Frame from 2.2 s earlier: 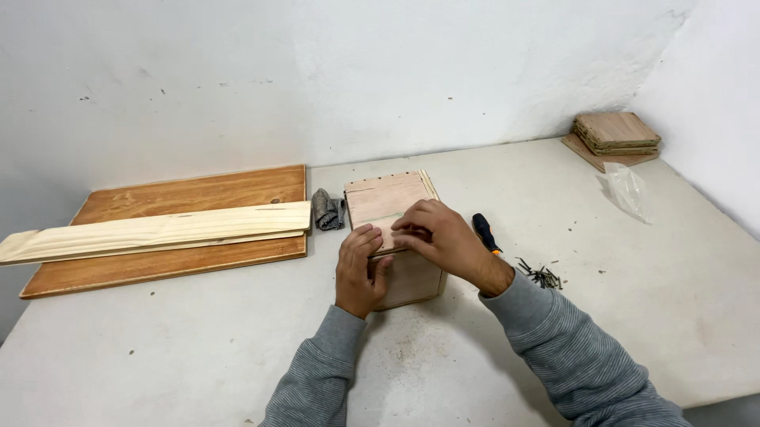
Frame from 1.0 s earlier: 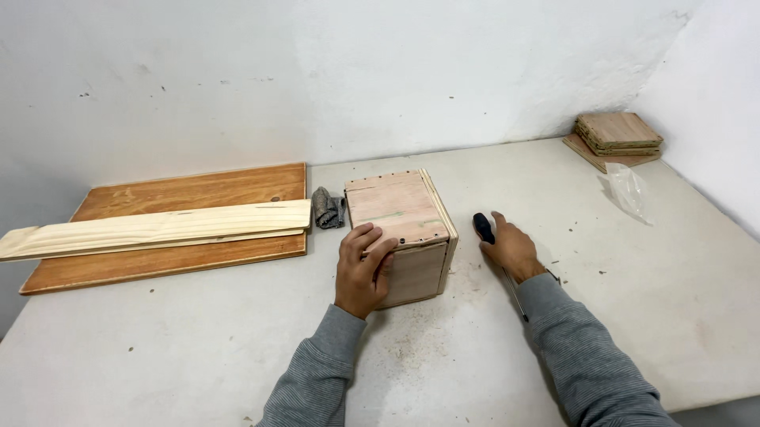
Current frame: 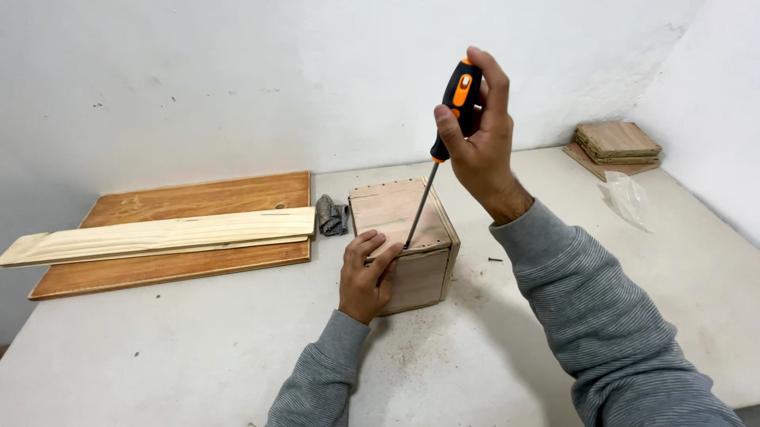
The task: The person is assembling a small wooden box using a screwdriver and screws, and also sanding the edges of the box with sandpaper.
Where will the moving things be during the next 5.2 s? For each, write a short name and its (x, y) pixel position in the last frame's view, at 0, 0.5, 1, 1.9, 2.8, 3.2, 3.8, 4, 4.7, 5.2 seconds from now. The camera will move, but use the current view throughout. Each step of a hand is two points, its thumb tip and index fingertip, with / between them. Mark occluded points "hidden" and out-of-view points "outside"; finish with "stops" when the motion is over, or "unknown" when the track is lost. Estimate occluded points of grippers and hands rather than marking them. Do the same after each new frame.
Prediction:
black and orange screwdriver: (438, 159) (426, 161) (408, 168) (414, 166) (404, 174) (410, 170) (423, 163) (459, 142) (485, 280) (467, 290)
left hand: (392, 259)/(399, 245) (391, 258)/(398, 245) (391, 257)/(398, 245) (390, 258)/(399, 246) (389, 258)/(397, 246) (392, 258)/(398, 247) (390, 258)/(399, 246) (391, 259)/(400, 246) (397, 259)/(372, 240) (393, 265)/(370, 240)
right hand: (441, 106)/(470, 56) (420, 112)/(445, 58) (395, 124)/(402, 69) (394, 111)/(396, 70) (402, 121)/(379, 80) (401, 94)/(377, 72) (385, 105)/(397, 77) (471, 48)/(486, 42) (458, 246)/(462, 240) (497, 262)/(495, 260)

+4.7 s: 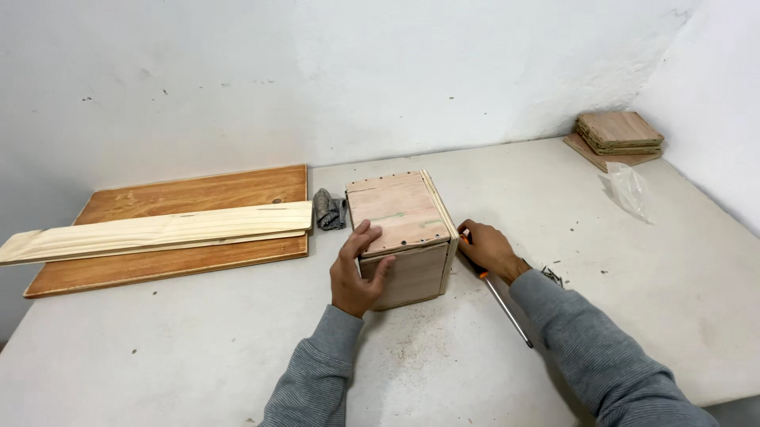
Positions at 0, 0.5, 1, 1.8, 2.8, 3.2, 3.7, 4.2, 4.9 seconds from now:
black and orange screwdriver: (483, 275) (465, 285) (465, 285) (465, 285) (465, 285) (465, 285) (469, 283) (522, 220) (432, 133)
left hand: (393, 255)/(367, 236) (389, 261)/(366, 236) (388, 263)/(375, 237) (385, 263)/(386, 234) (383, 259)/(386, 235) (383, 258)/(387, 233) (381, 254)/(392, 236) stops
right hand: (456, 240)/(460, 234) (496, 255)/(494, 253) (494, 256)/(493, 258) (396, 242)/(390, 230) (389, 242)/(401, 238) (389, 234)/(402, 233) (454, 264)/(460, 258) (510, 192)/(503, 146) (449, 68)/(469, 9)

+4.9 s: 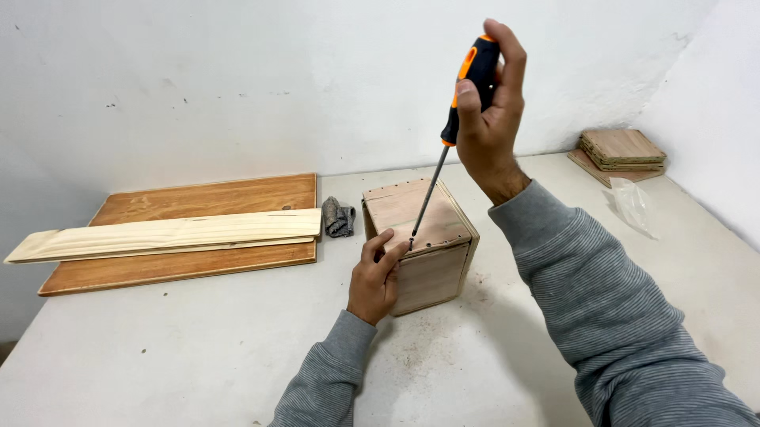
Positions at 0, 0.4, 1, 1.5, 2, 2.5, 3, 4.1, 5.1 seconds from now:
black and orange screwdriver: (448, 142) (434, 149) (429, 151) (422, 154) (427, 156) (430, 157) (433, 159) (432, 163) (439, 162)
left hand: (394, 261)/(406, 244) (394, 260)/(406, 244) (394, 262)/(406, 244) (393, 262)/(406, 246) (394, 261)/(406, 245) (393, 261)/(405, 245) (393, 261)/(406, 245) (396, 260)/(400, 244) (399, 262)/(392, 248)
right hand: (466, 84)/(486, 31) (445, 94)/(456, 43) (430, 93)/(444, 44) (431, 77)/(413, 53) (420, 85)/(422, 57) (425, 110)/(424, 61) (450, 89)/(429, 48) (442, 104)/(423, 58) (434, 99)/(443, 81)

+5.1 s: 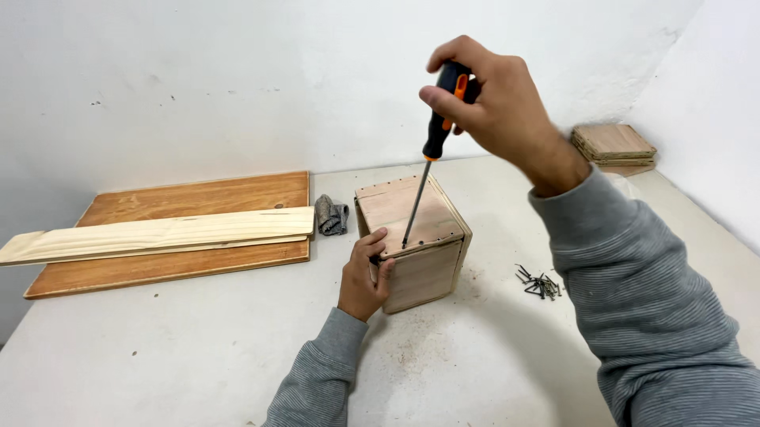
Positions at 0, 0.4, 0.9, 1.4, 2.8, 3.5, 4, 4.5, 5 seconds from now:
black and orange screwdriver: (430, 158) (427, 164) (419, 162) (425, 162) (412, 171) (419, 163) (422, 162) (423, 166) (404, 168)
right hand: (424, 93)/(433, 75) (417, 97)/(436, 80) (430, 97)/(406, 67) (415, 93)/(432, 79) (426, 91)/(397, 62) (402, 97)/(425, 76) (409, 93)/(419, 82) (407, 94)/(439, 85) (399, 66)/(408, 89)

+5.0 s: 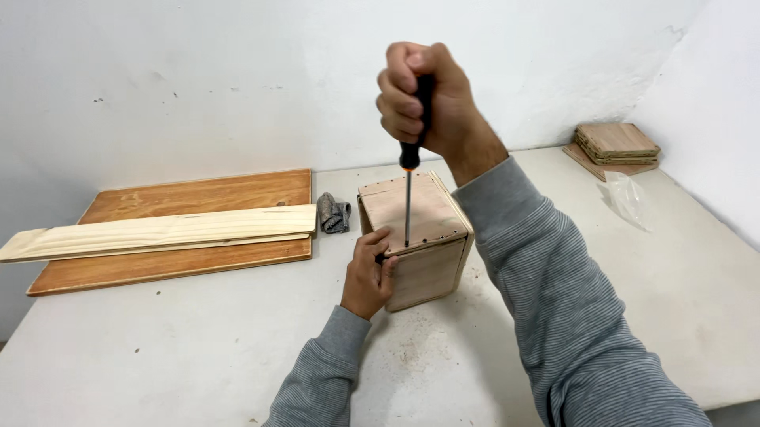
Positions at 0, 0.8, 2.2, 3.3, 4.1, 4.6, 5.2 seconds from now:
right hand: (405, 64)/(413, 88) (427, 73)/(439, 97) (414, 69)/(419, 98) (402, 58)/(401, 82) (429, 58)/(411, 78) (425, 53)/(398, 83) (406, 55)/(394, 80)

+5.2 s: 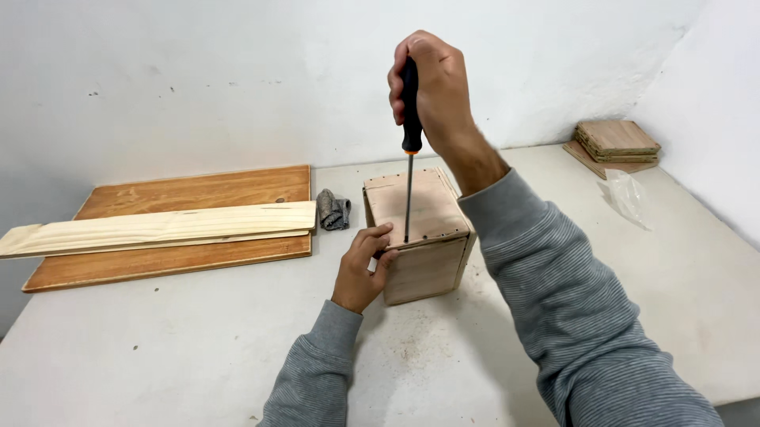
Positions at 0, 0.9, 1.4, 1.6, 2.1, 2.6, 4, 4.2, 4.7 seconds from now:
black and orange screwdriver: (411, 152) (473, 242) (491, 267) (491, 267) (491, 267) (491, 267) (491, 267) (491, 267) (524, 235)
black screw: hidden hidden hidden (527, 264) (542, 247) (409, 234) (402, 238) stops
left hand: (393, 250)/(391, 243) (403, 256)/(384, 220) (402, 254)/(388, 223) (402, 256)/(387, 226) (410, 259)/(393, 228) (410, 256)/(396, 227) (409, 256)/(394, 230) (410, 258)/(395, 230) (404, 238)/(403, 233)
right hand: (412, 45)/(399, 71) (470, 237)/(472, 226) (532, 273)/(530, 260) (532, 270)/(529, 263) (548, 249)/(541, 241) (409, 238)/(404, 226) (437, 210)/(438, 203) (485, 236)/(489, 227) (516, 208)/(521, 167)

